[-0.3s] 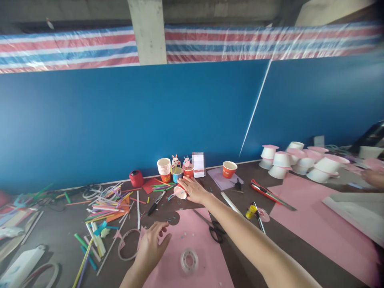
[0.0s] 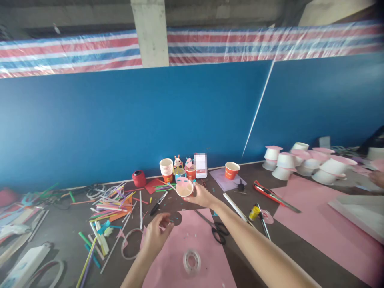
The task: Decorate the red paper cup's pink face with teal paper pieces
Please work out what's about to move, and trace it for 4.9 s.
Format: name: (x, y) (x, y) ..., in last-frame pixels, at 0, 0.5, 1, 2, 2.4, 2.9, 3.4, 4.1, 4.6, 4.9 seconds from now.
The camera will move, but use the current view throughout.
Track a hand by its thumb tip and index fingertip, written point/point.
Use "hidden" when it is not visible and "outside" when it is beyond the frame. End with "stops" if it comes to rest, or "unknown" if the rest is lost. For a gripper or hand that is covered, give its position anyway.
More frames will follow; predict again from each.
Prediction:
red paper cup with pink face: (185, 188) (189, 218) (188, 221) (188, 227) (189, 227) (189, 228) stops
left hand: (172, 223)/(170, 215) (176, 209)/(178, 209) (175, 210)/(177, 212) (179, 216)/(179, 220) (178, 215)/(179, 222) (180, 218)/(179, 224) (180, 218)/(177, 224) (180, 221)/(177, 228) (179, 222)/(178, 231) (179, 223)/(177, 233)
right hand: (186, 198)/(184, 183) (190, 228)/(188, 210) (197, 217)/(195, 197) (188, 214)/(186, 214) (190, 213)/(189, 215) (188, 213)/(187, 215) (191, 207)/(187, 200) (198, 218)/(198, 219) (198, 219)/(198, 219) (201, 217)/(199, 215)

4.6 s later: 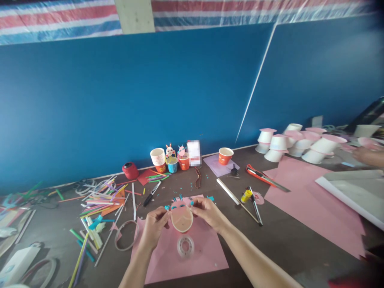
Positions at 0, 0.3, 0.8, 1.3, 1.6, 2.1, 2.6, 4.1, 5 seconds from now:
black-handled scissors: hidden hidden hidden hidden hidden (208, 211) (219, 223) (214, 225) (214, 226)
left hand: (171, 213)/(170, 220) (171, 213)/(170, 222) (171, 213)/(170, 221) (171, 213)/(169, 220) (170, 212)/(169, 219) (170, 220)/(171, 223) (171, 218)/(170, 225) (173, 221)/(171, 225) (176, 222)/(175, 220)
right hand: (190, 208)/(190, 207) (193, 206)/(191, 204) (193, 204)/(192, 206) (193, 205)/(190, 203) (193, 210)/(189, 206) (214, 217)/(217, 217) (226, 234)/(226, 232) (221, 235)/(221, 234) (220, 236)/(222, 237)

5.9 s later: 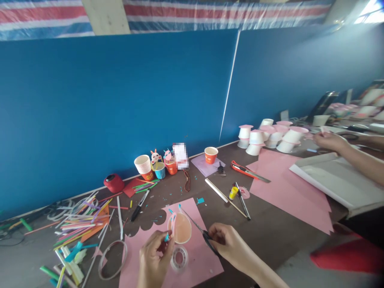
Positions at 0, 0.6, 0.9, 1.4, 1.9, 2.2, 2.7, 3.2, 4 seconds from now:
red paper cup with pink face: (179, 227) (180, 227) (180, 227) (179, 228) (175, 226) (175, 226) (177, 226) (177, 226) (171, 225)
black-handled scissors: (203, 233) (203, 232) (203, 232) (205, 232) (207, 232) (203, 231) (202, 231) (202, 231) (210, 213)
left hand: (172, 240)/(173, 237) (175, 242)/(175, 240) (174, 240)/(172, 238) (168, 237)/(167, 233) (163, 231)/(162, 233) (164, 233)/(161, 238) (165, 234)/(165, 235) (165, 234)/(164, 235) (159, 223)/(156, 227)
right hand: (208, 240)/(212, 243) (209, 240)/(212, 242) (211, 240)/(212, 241) (212, 241)/(216, 243) (214, 240)/(218, 242) (211, 239)/(213, 241) (209, 239)/(213, 241) (209, 239)/(212, 242) (221, 221)/(219, 215)

